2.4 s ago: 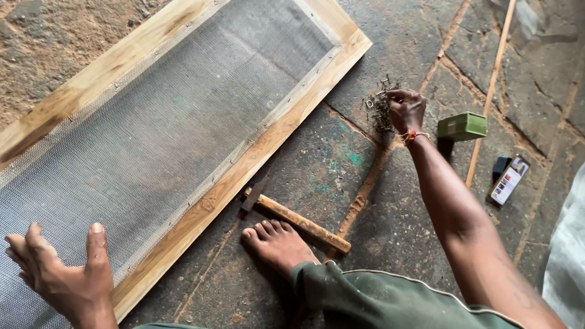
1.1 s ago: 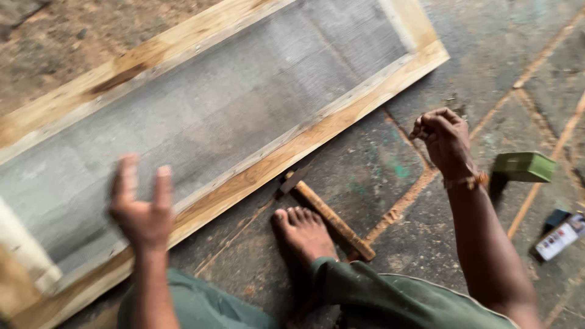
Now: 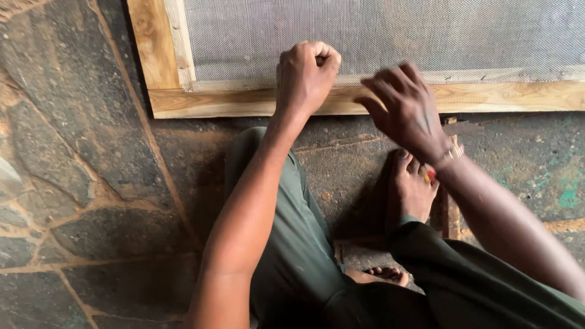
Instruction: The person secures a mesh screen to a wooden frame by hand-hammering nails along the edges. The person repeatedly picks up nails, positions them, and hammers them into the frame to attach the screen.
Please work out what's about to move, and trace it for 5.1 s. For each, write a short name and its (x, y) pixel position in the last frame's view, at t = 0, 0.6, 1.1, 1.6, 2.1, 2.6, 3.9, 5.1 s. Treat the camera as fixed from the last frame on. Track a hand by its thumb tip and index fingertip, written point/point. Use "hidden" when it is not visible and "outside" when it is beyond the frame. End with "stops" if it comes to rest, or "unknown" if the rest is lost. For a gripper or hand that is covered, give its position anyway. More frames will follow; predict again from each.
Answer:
wooden-handled hammer: (452, 187) (452, 187) (452, 187) (452, 187) (452, 187) (452, 187) (385, 116) (389, 107)
small metal nail: hidden hidden (337, 68) (338, 72) hidden hidden (338, 84) hidden
left hand: (336, 55)/(335, 67) (335, 62)/(331, 71) (336, 64)/(331, 65) (329, 64)/(328, 71) (329, 70)/(330, 74) (335, 73)/(333, 74) (336, 82)/(335, 83) (160, 47)/(119, 41)
right hand: (358, 100)/(365, 83) (355, 82)/(346, 80) (350, 82)/(343, 77) (351, 83)/(345, 83) (348, 86)/(348, 86) (397, 111)/(403, 105) (388, 140)/(394, 111) (386, 135)/(395, 113)

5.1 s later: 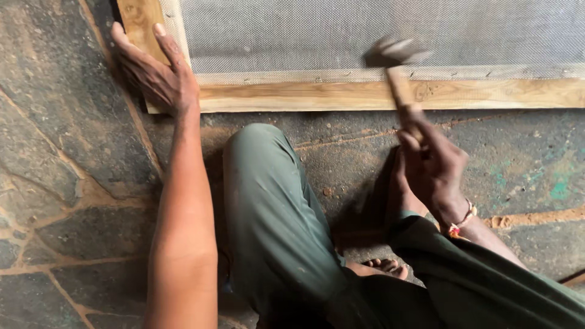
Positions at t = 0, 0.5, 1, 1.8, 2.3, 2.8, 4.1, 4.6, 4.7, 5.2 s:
wooden-handled hammer: (406, 105) (419, 100) (404, 104) (394, 108) (394, 118) (494, 190) (487, 186) stops
small metal nail: hidden hidden hidden hidden hidden hidden hidden (468, 139) (459, 129) (435, 102)
left hand: (158, 34)/(111, 25) (158, 33)/(117, 27) (159, 32)/(120, 27) (159, 32)/(121, 28) (153, 33)/(118, 32) (165, 47)/(133, 48) (382, 6)/outside (464, 142)/(463, 133) (456, 134)/(455, 128) (427, 101)/(424, 104)
right hand: (402, 134)/(413, 112) (406, 130)/(415, 109) (402, 132)/(409, 110) (400, 133)/(398, 111) (407, 145)/(406, 120) (453, 207)/(472, 190) (403, 171)/(406, 156) (485, 147)/(490, 141) (463, 142)/(471, 137) (433, 110)/(447, 100)

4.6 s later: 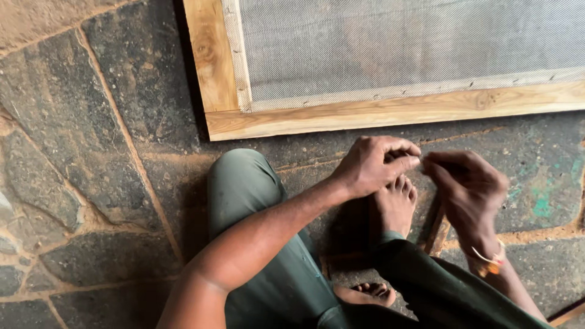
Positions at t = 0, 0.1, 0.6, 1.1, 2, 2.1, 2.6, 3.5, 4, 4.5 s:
wooden-handled hammer: (440, 224) (440, 224) (440, 224) (440, 224) (440, 224) (440, 224) (440, 224) (440, 224) (450, 198) (399, 145)
small metal nail: (421, 158) (412, 148) (381, 124) (331, 83) (330, 87) (330, 87) (334, 87) hidden hidden hidden
left hand: (415, 160)/(416, 152) (406, 154)/(408, 148) (374, 124)/(375, 126) (330, 81)/(326, 87) (328, 84)/(323, 89) (328, 82)/(323, 88) (329, 83)/(326, 86) (333, 92)/(331, 91) (331, 98)/(330, 97) (330, 100)/(329, 96)
right hand: (439, 165)/(443, 159) (419, 161)/(425, 155) (379, 132)/(389, 122) (349, 101)/(350, 84) (351, 101)/(346, 96) (350, 100)/(345, 96) (349, 98)/(345, 98) (361, 109)/(358, 103) (440, 205)/(460, 206) (401, 154)/(416, 139)

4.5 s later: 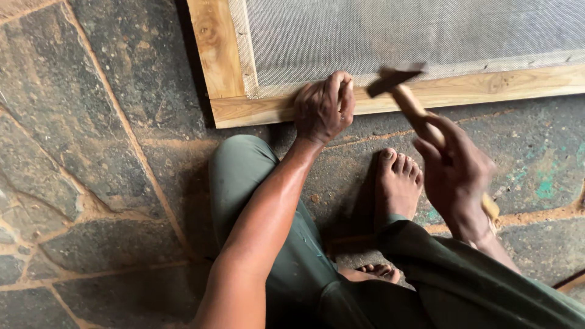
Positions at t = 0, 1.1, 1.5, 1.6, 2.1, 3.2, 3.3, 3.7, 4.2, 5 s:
wooden-handled hammer: (428, 130) (419, 112) (411, 98) (406, 102) (417, 101) (415, 95) (398, 110) (409, 110) (407, 117) (452, 167)
left hand: (347, 84)/(345, 80) (262, 27)/(231, 15) (241, 35)/(190, 6) (240, 34)/(188, 4) (238, 34)/(189, 6) (238, 35)/(189, 11) (238, 36)/(190, 11) (237, 34)/(189, 13) (233, 31)/(193, 5) (389, 23)/outside
right hand: (419, 139)/(437, 124) (412, 122)/(426, 104) (411, 117)/(427, 97) (406, 117)/(414, 101) (413, 114)/(420, 102) (412, 110)/(412, 103) (402, 124)/(408, 107) (404, 117)/(407, 108) (400, 120)/(400, 107) (442, 181)/(458, 173)

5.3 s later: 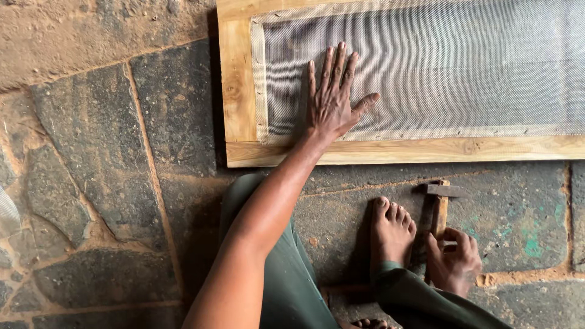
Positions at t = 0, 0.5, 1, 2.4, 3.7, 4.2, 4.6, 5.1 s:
wooden-handled hammer: (439, 226) (436, 226) (436, 226) (432, 236) stops
left hand: (375, 99)/(350, 51) (364, 89)/(336, 44) (335, 69)/(298, 33) (249, 62)/(228, 60) (245, 59)/(236, 71) (245, 54)/(235, 68) (251, 53)/(237, 64) (288, 49)/(260, 40)
right hand: (430, 235)/(444, 234) (426, 236)/(440, 234) (427, 236)/(442, 235) outside outside outside outside outside

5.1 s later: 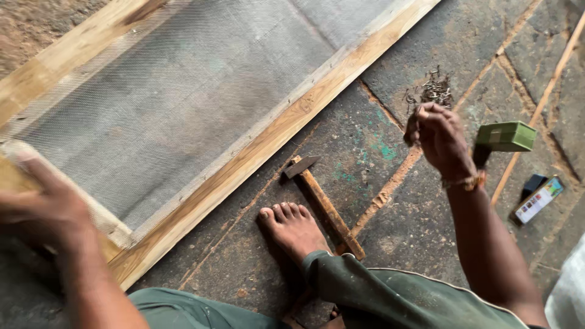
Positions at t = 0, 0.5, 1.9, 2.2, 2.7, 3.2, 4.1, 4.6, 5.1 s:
small metal nail: (409, 142) (313, 191) hidden hidden (160, 209) (160, 207) (210, 210) hidden hidden
left hand: (37, 161)/outside (308, 197)/(305, 184) (150, 203)/(152, 207) (150, 204)/(148, 211) (151, 204)/(148, 214) (155, 205)/(151, 209) (200, 207)/(199, 209) (234, 203)/(230, 195) (224, 201)/(218, 191)
right hand: (420, 115)/(417, 121) (315, 200)/(316, 187) (233, 219)/(232, 208) (188, 209)/(186, 195) (187, 206)/(178, 205) (188, 200)/(187, 200) (216, 216)/(216, 206) (276, 225)/(268, 210) (275, 227)/(265, 211)

